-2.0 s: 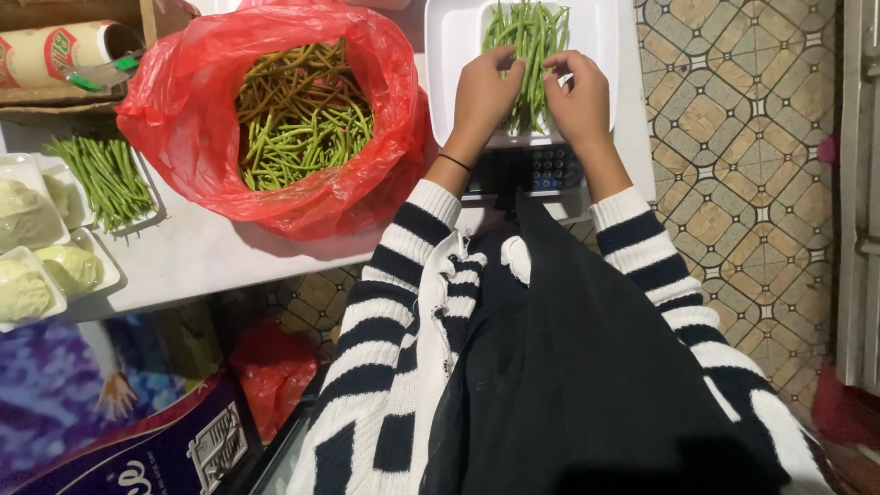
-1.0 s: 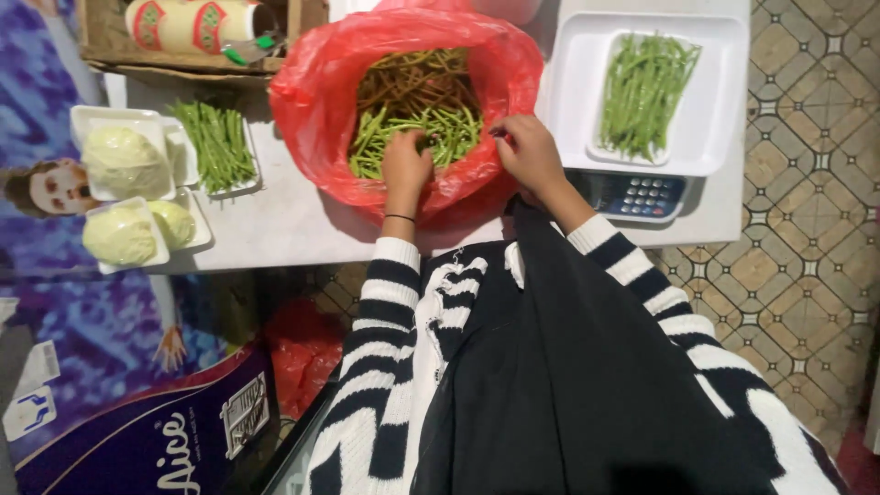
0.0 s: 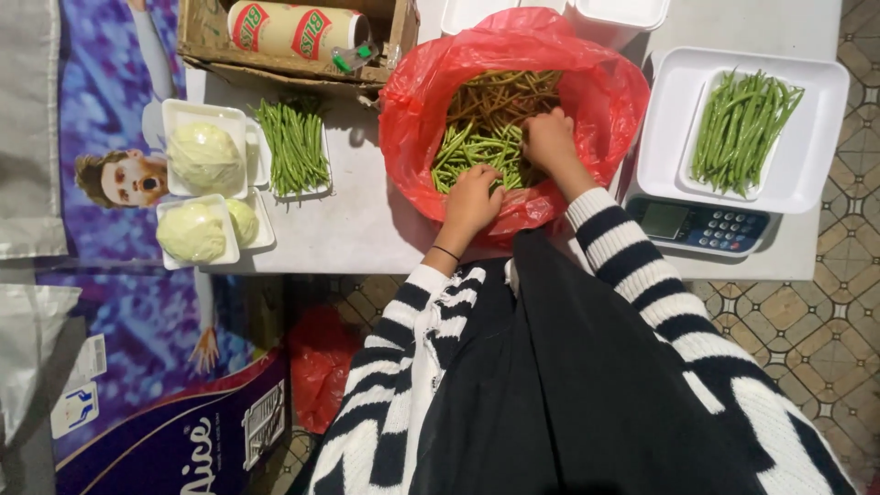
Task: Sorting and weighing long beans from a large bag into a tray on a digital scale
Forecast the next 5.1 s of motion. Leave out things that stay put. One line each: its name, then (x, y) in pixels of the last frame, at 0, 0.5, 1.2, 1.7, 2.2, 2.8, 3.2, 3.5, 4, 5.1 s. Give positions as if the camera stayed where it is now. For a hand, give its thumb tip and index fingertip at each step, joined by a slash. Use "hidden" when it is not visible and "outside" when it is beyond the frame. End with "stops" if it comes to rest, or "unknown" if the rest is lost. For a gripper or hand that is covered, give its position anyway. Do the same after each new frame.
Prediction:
first handful of green beans: hidden (502, 127) (494, 163) (466, 172) (463, 176) (469, 172) (473, 172) (473, 167) (513, 157) (767, 137)
left hand: (504, 188)/(502, 177) (514, 155)/(516, 147) (491, 157)/(492, 152) (470, 161)/(466, 155) (465, 165)/(462, 157) (475, 163)/(470, 154) (478, 164)/(469, 154) (480, 162)/(471, 152) (517, 153)/(510, 147) (782, 122)/(766, 124)
right hand: (523, 146)/(524, 132) (530, 152)/(532, 138) (501, 162)/(502, 152) (483, 141)/(469, 127) (509, 129)/(509, 121) (501, 154)/(500, 147) (504, 155)/(510, 144) (517, 149)/(521, 136) (545, 155)/(539, 147) (790, 133)/(787, 135)

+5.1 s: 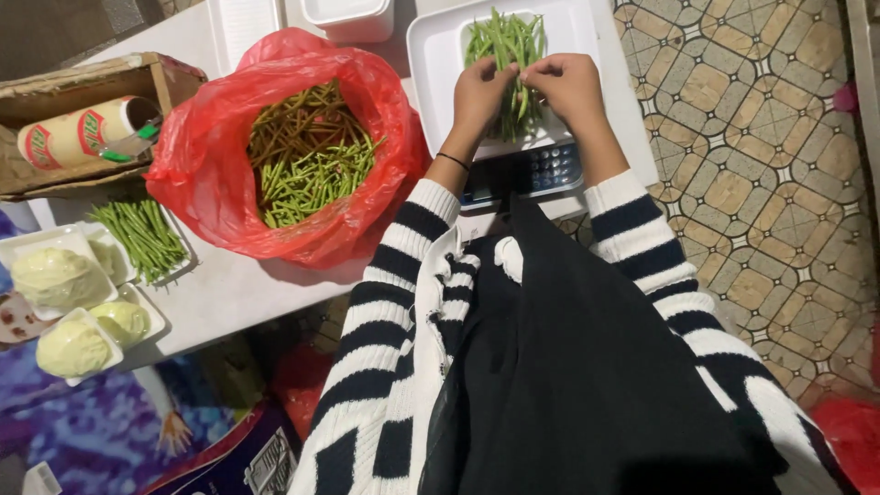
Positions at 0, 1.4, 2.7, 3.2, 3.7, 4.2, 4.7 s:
left hand: (515, 65)/(514, 68) (496, 67)/(483, 57) (482, 90)/(475, 77) (476, 89)/(475, 70) (474, 88)/(473, 71) (479, 96)/(473, 72) (469, 95)/(463, 79)
right hand: (522, 73)/(522, 75) (540, 86)/(531, 86) (529, 102)/(534, 92) (523, 85)/(528, 87) (534, 73)/(549, 43) (533, 68)/(549, 42) (541, 66)/(546, 44)

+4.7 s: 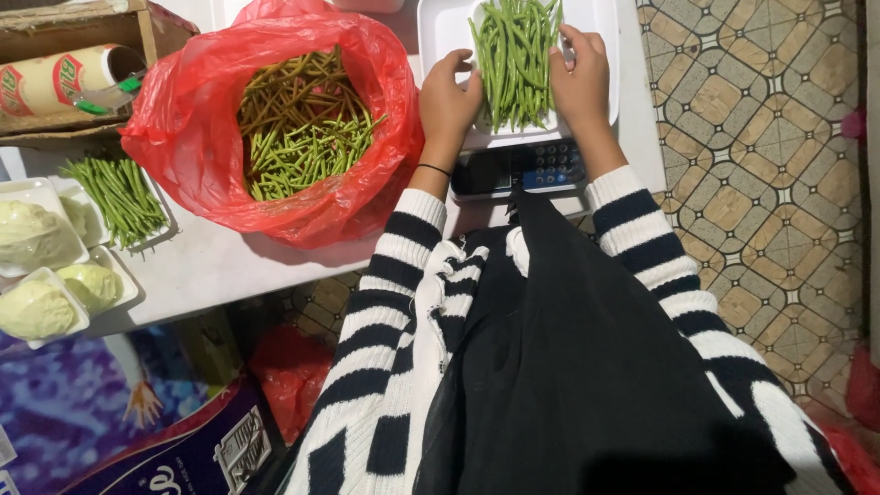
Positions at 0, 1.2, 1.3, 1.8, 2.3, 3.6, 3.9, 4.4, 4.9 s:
second handful of green beans: hidden hidden hidden hidden hidden (286, 179) (285, 186) (296, 192) (304, 181)
left hand: (475, 70)/(470, 52) (315, 181)/(297, 159) (317, 181)/(302, 163) (312, 191)/(306, 179) (292, 186)/(290, 180) (290, 162)/(301, 160) (298, 162)/(307, 152) (280, 175)/(293, 166) (281, 160)/(301, 149)
right hand: (554, 45)/(561, 22) (341, 182)/(321, 171) (341, 180)/(323, 162) (341, 167)/(338, 153) (340, 158)/(337, 144) (269, 181)/(278, 180) (254, 216)/(274, 215) (315, 121)/(312, 103) (277, 173)/(253, 168)

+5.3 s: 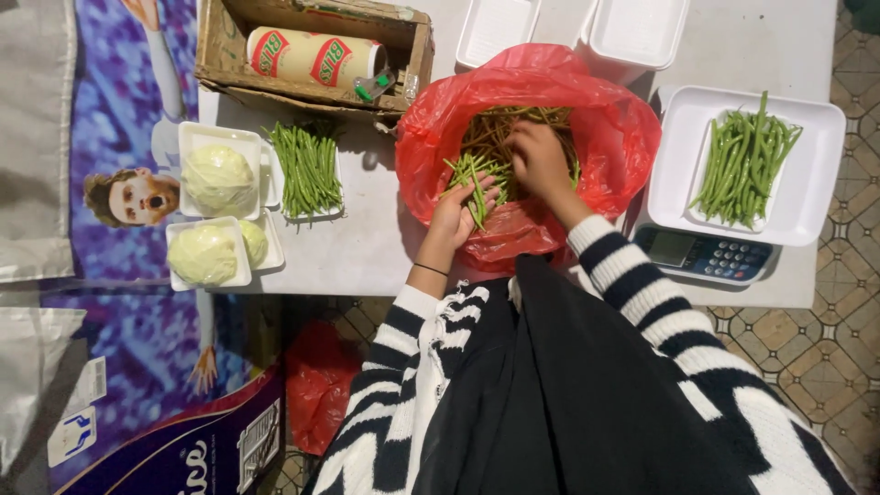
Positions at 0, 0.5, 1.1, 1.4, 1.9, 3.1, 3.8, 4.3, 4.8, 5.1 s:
second handful of green beans: (476, 197) (474, 196) (556, 183) (612, 187) (685, 180) (720, 161) (740, 195) (777, 199) (722, 138) (717, 146)
left hand: (475, 182)/(485, 171) (474, 186)/(483, 173) (564, 173)/(573, 160) (621, 179)/(629, 168) (691, 175)/(696, 161) (733, 161)/(738, 152) (771, 174)/(773, 168) (797, 183)/(796, 194) (724, 149)/(735, 140) (723, 158)/(725, 141)
right hand: (515, 149)/(505, 141) (531, 133)/(531, 109) (649, 183)/(646, 165) (749, 201)/(748, 185) (771, 192)/(772, 177) (821, 151)/(828, 153) (815, 167)/(810, 158) (801, 181)/(801, 175) (809, 151)/(803, 151) (792, 149)/(795, 150)

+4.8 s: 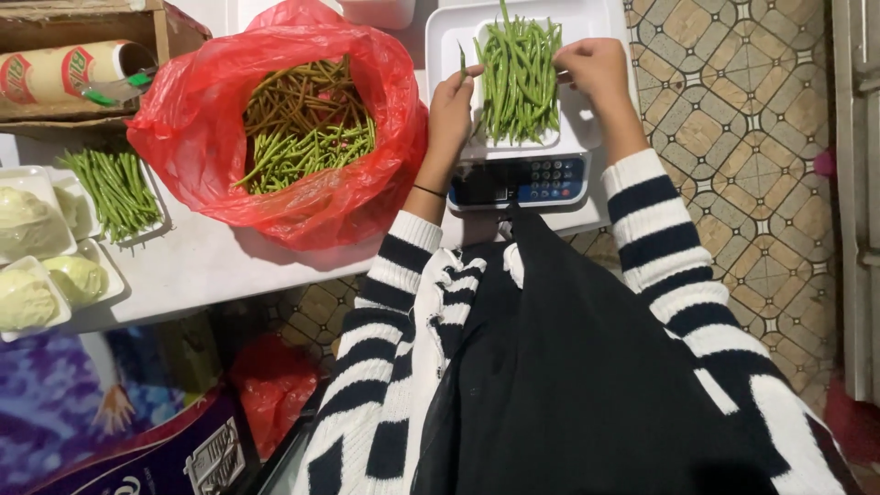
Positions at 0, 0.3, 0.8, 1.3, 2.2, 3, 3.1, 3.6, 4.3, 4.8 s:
left hand: (466, 79)/(481, 66) (476, 88)/(481, 69) (494, 74)/(486, 73) (486, 87)/(487, 73) (487, 85)/(481, 77) (351, 158)/(344, 141) (354, 161)/(346, 143) (323, 152)/(319, 146) (232, 186)/(234, 170) (243, 183)/(244, 169)
right hand: (556, 59)/(551, 61) (545, 61)/(545, 62) (562, 66)/(558, 69) (559, 77)/(553, 80) (556, 81)/(550, 83) (420, 158)/(417, 153) (396, 177)/(392, 171) (350, 183)/(347, 176) (340, 132)/(337, 120) (300, 130)/(308, 123)

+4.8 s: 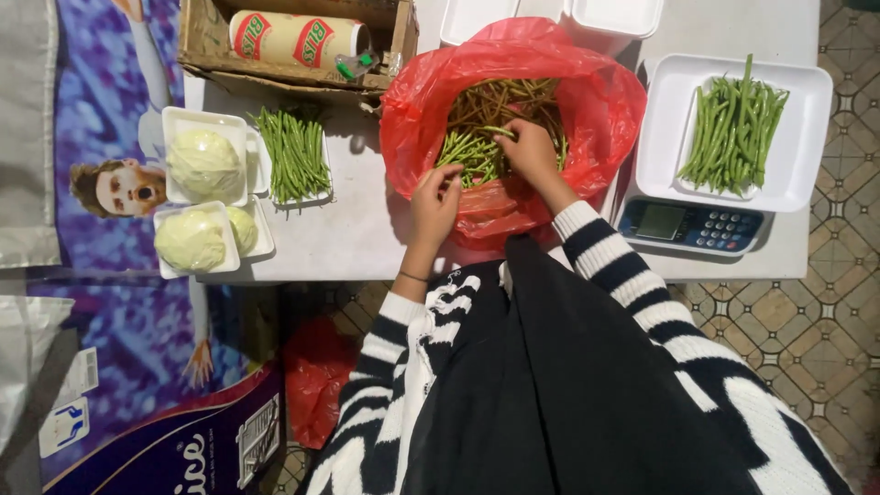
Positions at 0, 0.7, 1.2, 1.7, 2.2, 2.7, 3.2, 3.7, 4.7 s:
third handful of green beans: (498, 131) (468, 151) (463, 186) (468, 186) (465, 181) (469, 179) (540, 165) (655, 140) (769, 143)
left hand: (458, 179)/(463, 166) (471, 146)/(476, 140) (456, 163)/(456, 158) (458, 168)/(460, 165) (463, 165)/(458, 158) (472, 163)/(458, 153) (541, 153)/(540, 148) (678, 133)/(668, 110) (800, 106)/(783, 105)
right hand: (497, 138)/(502, 133) (481, 155)/(481, 131) (505, 172)/(501, 156) (538, 137)/(541, 127) (498, 142)/(498, 137) (512, 148)/(515, 139) (557, 154)/(559, 141) (751, 152)/(760, 129) (789, 136)/(791, 112)

